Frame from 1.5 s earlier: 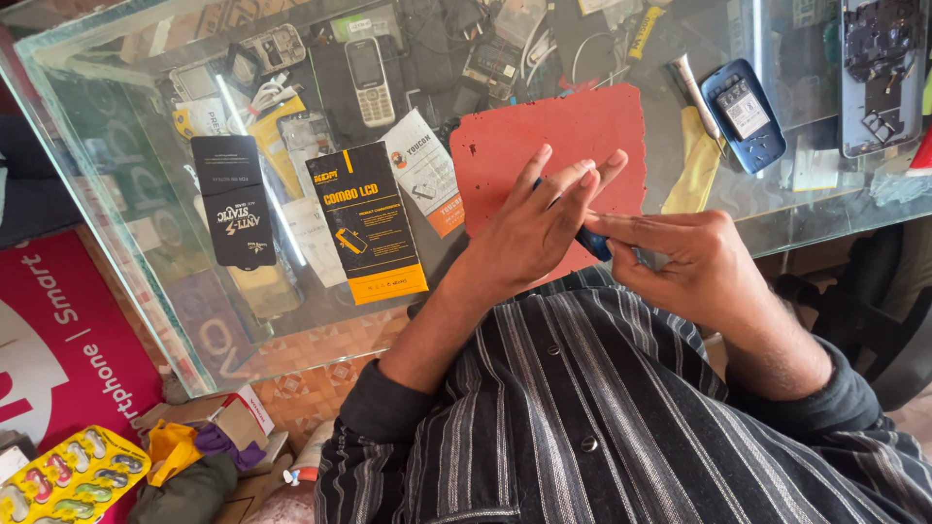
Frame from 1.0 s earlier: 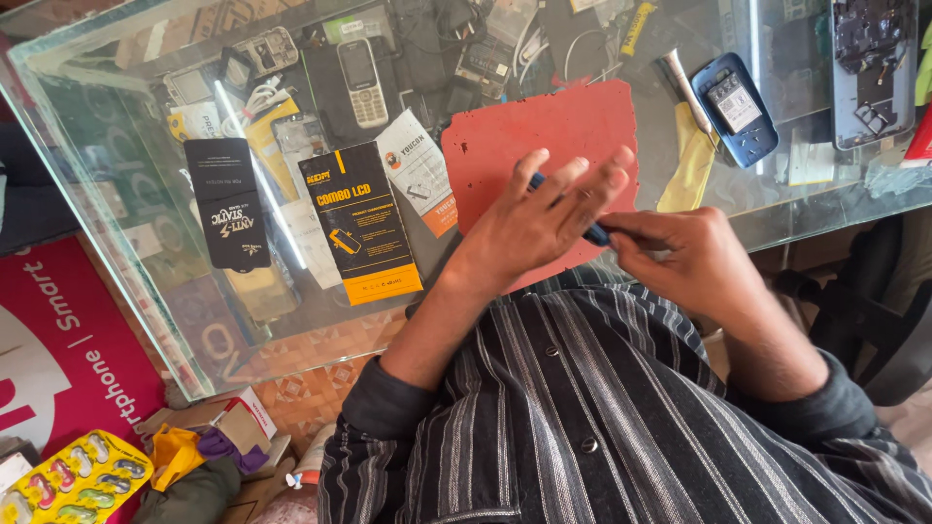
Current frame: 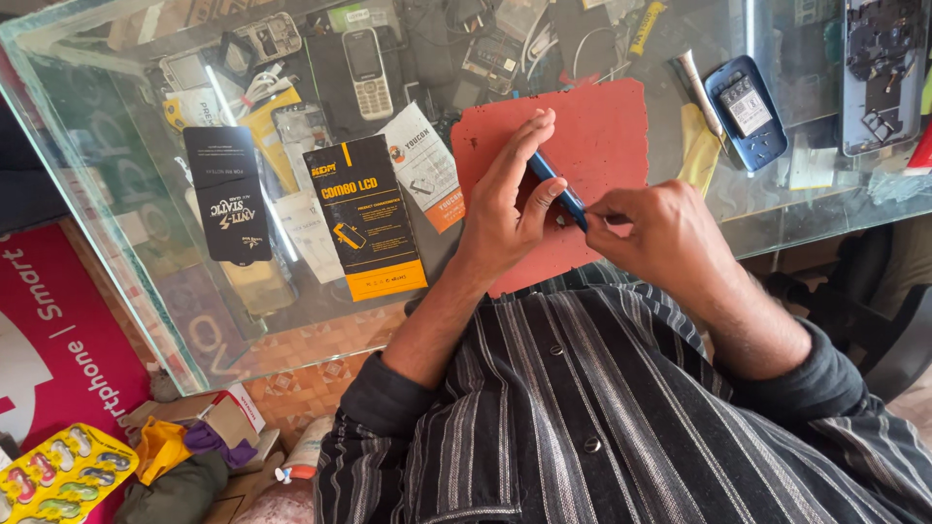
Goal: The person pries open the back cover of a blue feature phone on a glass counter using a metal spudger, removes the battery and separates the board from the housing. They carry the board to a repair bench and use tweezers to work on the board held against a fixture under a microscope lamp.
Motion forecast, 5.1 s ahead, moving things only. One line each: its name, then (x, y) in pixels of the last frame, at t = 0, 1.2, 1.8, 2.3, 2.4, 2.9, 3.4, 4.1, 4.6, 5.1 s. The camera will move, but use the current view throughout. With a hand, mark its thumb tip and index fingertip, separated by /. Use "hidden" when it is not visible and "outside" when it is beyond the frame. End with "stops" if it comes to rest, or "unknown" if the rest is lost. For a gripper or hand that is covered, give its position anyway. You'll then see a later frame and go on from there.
blue phone housing frame: (559, 191) (552, 178) (509, 158) (481, 162) (478, 164) (494, 196) (520, 195) (545, 199) (582, 217) (593, 218)
blue phone front cover: hidden hidden hidden (489, 153) (485, 155) (507, 193) (529, 194) (551, 194) (588, 216) (599, 218)
left hand: (565, 179)/(549, 124) (567, 173)/(534, 105) (530, 181)/(485, 92) (495, 183)/(476, 101) (491, 184)/(470, 104) (480, 199)/(506, 141) (543, 226)/(500, 119) (559, 225)/(535, 152) (555, 219)/(566, 165) (561, 213)/(578, 167)
right hand: (592, 226)/(594, 216) (579, 225)/(576, 171) (561, 228)/(549, 181) (527, 211)/(514, 174) (524, 210)/(512, 173) (548, 249)/(523, 215) (592, 245)/(562, 189) (573, 208)/(557, 169) (617, 238)/(588, 188) (627, 236)/(606, 198)

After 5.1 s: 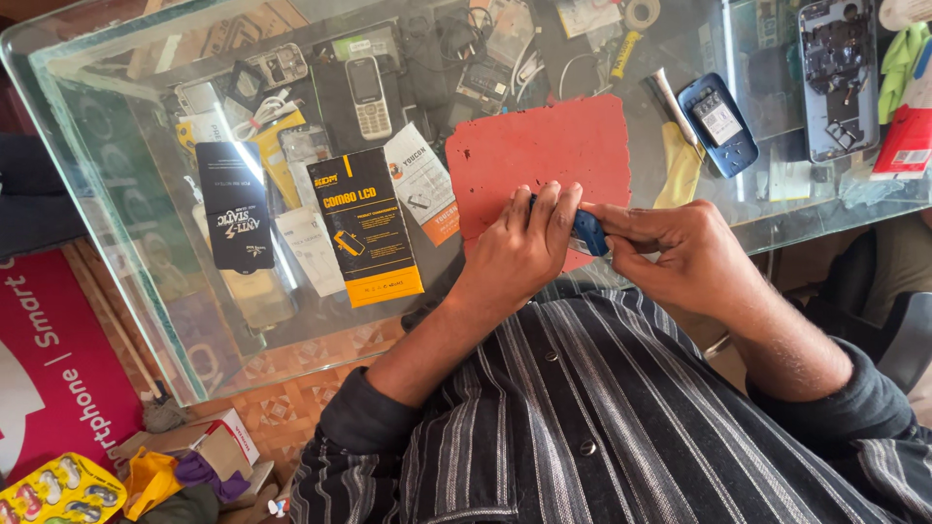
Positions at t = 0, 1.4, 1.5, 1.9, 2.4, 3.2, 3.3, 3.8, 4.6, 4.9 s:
blue phone housing frame: (584, 229) (517, 226) (521, 223) (522, 227) (528, 203) (502, 205) (503, 208) (513, 193) (531, 228) (531, 233)
blue phone front cover: (590, 229) (536, 208) (541, 205) (542, 186) (548, 166) (668, 158) (664, 181) stops
phone circuit board with screen: hidden hidden hidden (526, 227) (515, 218) (499, 206) (500, 209) (510, 196) (529, 231) (531, 237)
thin silver screwdriver: (677, 109) (677, 109) (677, 109) (677, 109) (677, 109) (677, 109) (677, 109) (676, 106) (721, 82) (673, 182)
left hand: (553, 226)/(568, 179) (506, 216)/(518, 165) (506, 202)/(523, 168) (562, 248)/(512, 160) (559, 255)/(507, 181) (486, 209)/(474, 186) (463, 200)/(473, 186) (493, 215)/(490, 171) (554, 251)/(530, 194) (566, 251)/(530, 200)
right hand: (617, 244)/(596, 209) (561, 267)/(539, 213) (565, 247)/(545, 202) (548, 224)/(545, 192) (553, 198)/(555, 171) (677, 127)/(676, 110) (668, 156)/(661, 132) (657, 152)/(658, 138) (705, 91)/(723, 87) (626, 203)/(654, 179)

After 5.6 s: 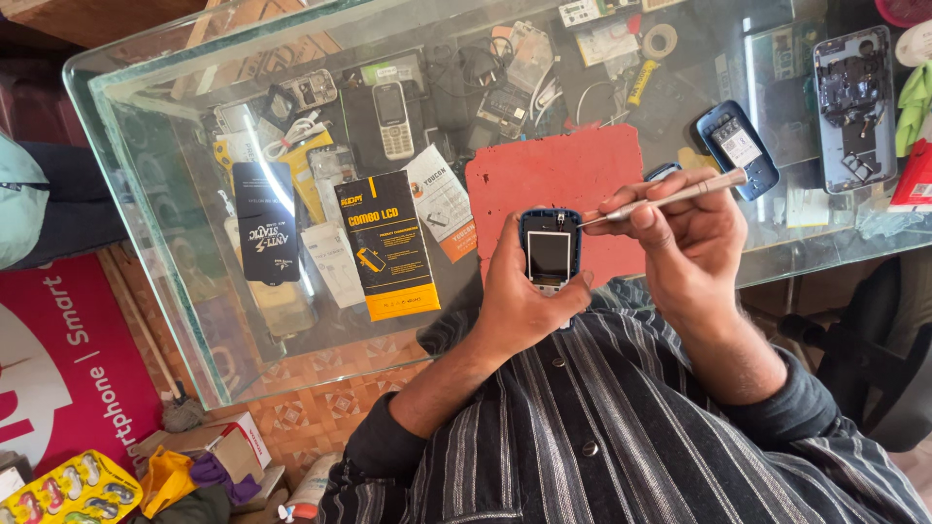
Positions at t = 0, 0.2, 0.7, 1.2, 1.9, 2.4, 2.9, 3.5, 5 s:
blue phone housing frame: (550, 259) (553, 258) (534, 242) (528, 243) (506, 226) (504, 242) (503, 246) (501, 251) (497, 234)
phone circuit board with screen: (549, 263) (551, 261) (534, 245) (531, 247) (509, 229) (508, 242) (507, 246) (506, 250) (501, 235)
thin silver screwdriver: (670, 198) (672, 195) (662, 267) (641, 242) (671, 253) (640, 315) (672, 296) (625, 344) (661, 284)
left hand: (590, 277)/(560, 225) (590, 276)/(568, 229) (539, 266)/(518, 186) (491, 214)/(524, 186) (513, 262)/(483, 163) (543, 286)/(463, 201) (542, 287)/(466, 206) (554, 288)/(463, 225) (511, 277)/(451, 158)
right hand: (645, 208)/(653, 195) (644, 207)/(652, 200) (614, 272)/(638, 252) (610, 253)/(630, 238) (641, 267)/(661, 252) (603, 299)/(606, 299) (641, 289)/(675, 283) (584, 321)/(598, 319) (630, 290)/(650, 280)

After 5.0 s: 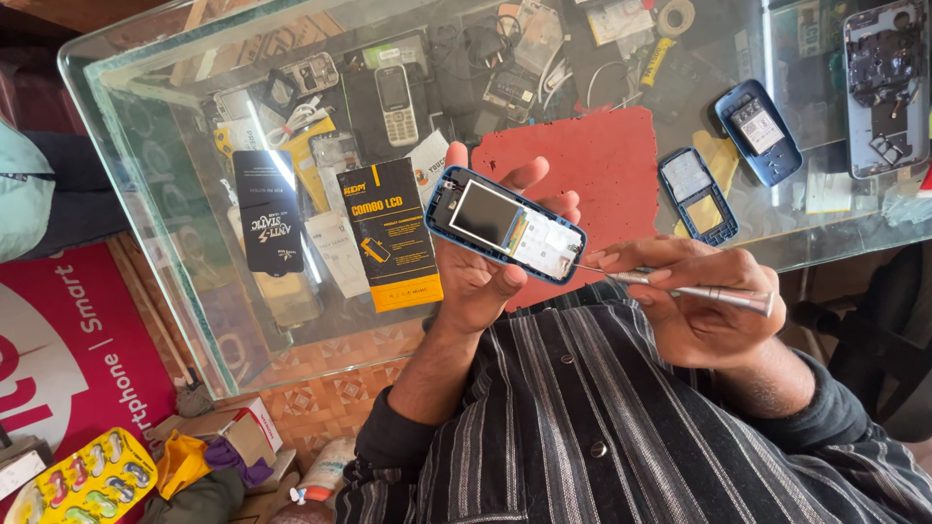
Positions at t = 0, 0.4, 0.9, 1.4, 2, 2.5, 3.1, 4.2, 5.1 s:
blue phone housing frame: (504, 224) (501, 221) (507, 222) (512, 225) (529, 220) (556, 244) (543, 172) (535, 177) (535, 177)
phone circuit board with screen: (508, 226) (504, 224) (509, 224) (514, 225) (543, 212) (601, 220) (621, 200) (611, 213) (613, 216)
thin silver screwdriver: (680, 288) (680, 288) (692, 288) (676, 321) (666, 217) (646, 202) (684, 161) (676, 192) (676, 205)
left hand: (518, 269)/(456, 146) (511, 269)/(467, 153) (507, 271)/(477, 147) (516, 264)/(484, 156) (556, 247)/(515, 159) (566, 267)/(565, 186) (538, 174)/(526, 144) (585, 244)/(586, 231) (585, 250)/(586, 240)
right hand: (641, 281)/(662, 272) (644, 274)/(668, 268) (656, 274)/(684, 269) (623, 296)/(656, 300) (630, 235)/(623, 212) (602, 215)/(601, 187) (650, 185)/(642, 159) (627, 210)/(632, 170) (626, 217)/(639, 172)

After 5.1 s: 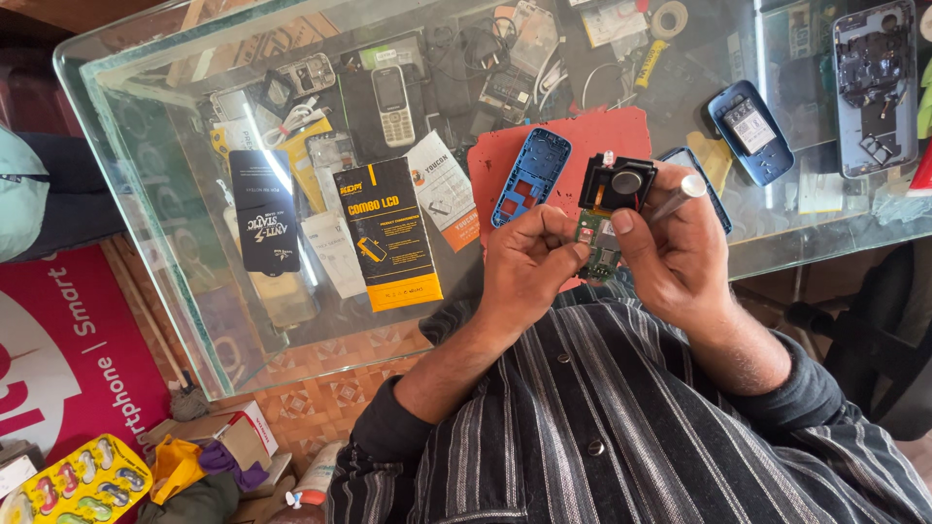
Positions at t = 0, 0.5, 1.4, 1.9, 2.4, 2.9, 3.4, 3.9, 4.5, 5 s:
blue phone housing frame: (530, 176) (530, 176) (530, 176) (530, 176) (530, 176) (530, 176) (530, 176) (553, 169) (573, 163) (534, 119)
blue phone front cover: (693, 191) (693, 191) (693, 191) (693, 191) (693, 191) (693, 191) (690, 200) (686, 140) stops
phone circuit board with screen: (609, 215) (601, 221) (596, 221) (599, 225) (589, 220) (725, 158) (804, 162) (716, 164) (692, 164) (688, 200)
thin silver screwdriver: (671, 204) (656, 208) (643, 209) (644, 201) (614, 226) (791, 145) (878, 164) (776, 143) (761, 137) (776, 197)
left hand: (581, 250)/(582, 240) (587, 235)/(585, 238) (581, 223)/(575, 230) (581, 218)/(567, 234) (578, 227)/(566, 231) (619, 216)/(612, 208) (654, 216)/(668, 205) (578, 182)/(550, 129) (611, 117)/(560, 103) (552, 120)/(557, 107)
right hand: (622, 216)/(634, 171) (611, 219)/(617, 182) (610, 220)/(611, 186) (612, 214)/(610, 185) (592, 227)/(608, 195) (742, 156)/(767, 142) (827, 163)/(851, 152) (744, 157)/(743, 141) (725, 156)/(727, 129) (712, 203)/(740, 166)

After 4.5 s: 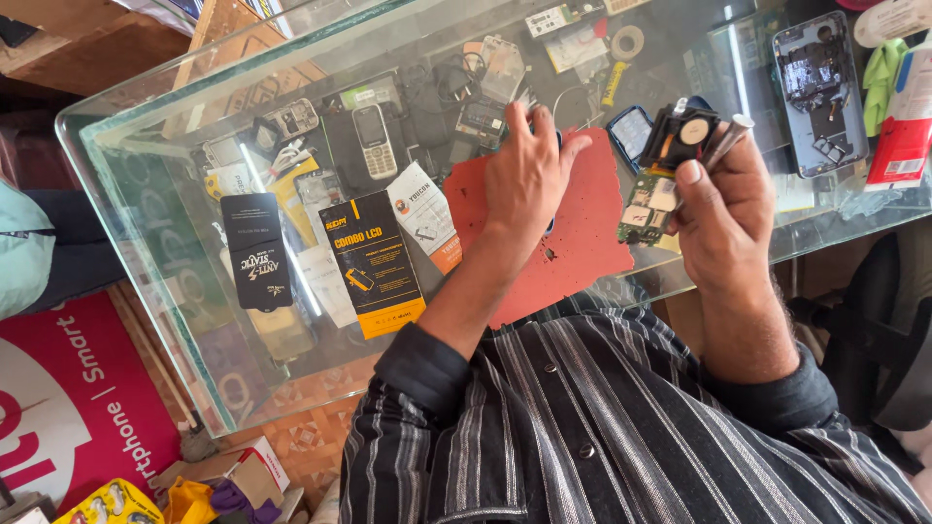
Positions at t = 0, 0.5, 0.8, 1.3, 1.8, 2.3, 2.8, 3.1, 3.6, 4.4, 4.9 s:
blue phone housing frame: (550, 182) (504, 146) stops
phone circuit board with screen: (663, 175) (658, 211) (612, 198) (544, 180) (553, 190) (542, 219) (556, 227) (557, 223) (561, 224) (569, 227) (576, 229)
thin silver screwdriver: (724, 146) (738, 202) (676, 160) (642, 232) (658, 246) (626, 288) (618, 266) (614, 268) (595, 295) (594, 284) (605, 303)
left hand: (586, 135)/(537, 125) (525, 143)/(530, 131) (585, 246)/(585, 207) (547, 219)/(539, 192) (538, 221)/(538, 176) (516, 223)/(571, 184) (545, 234)/(579, 199) (537, 224)/(584, 192) (488, 233)/(584, 182) (484, 233)/(593, 199) (472, 207)/(611, 207)
right hand: (692, 166)/(692, 140) (680, 212)/(702, 175) (632, 182)/(626, 141) (604, 260)/(606, 211) (594, 243)/(611, 222) (580, 242)/(585, 223) (611, 258)/(579, 228) (618, 258)/(583, 233) (600, 272)/(566, 255) (607, 269)/(574, 260) (595, 278)/(566, 255)

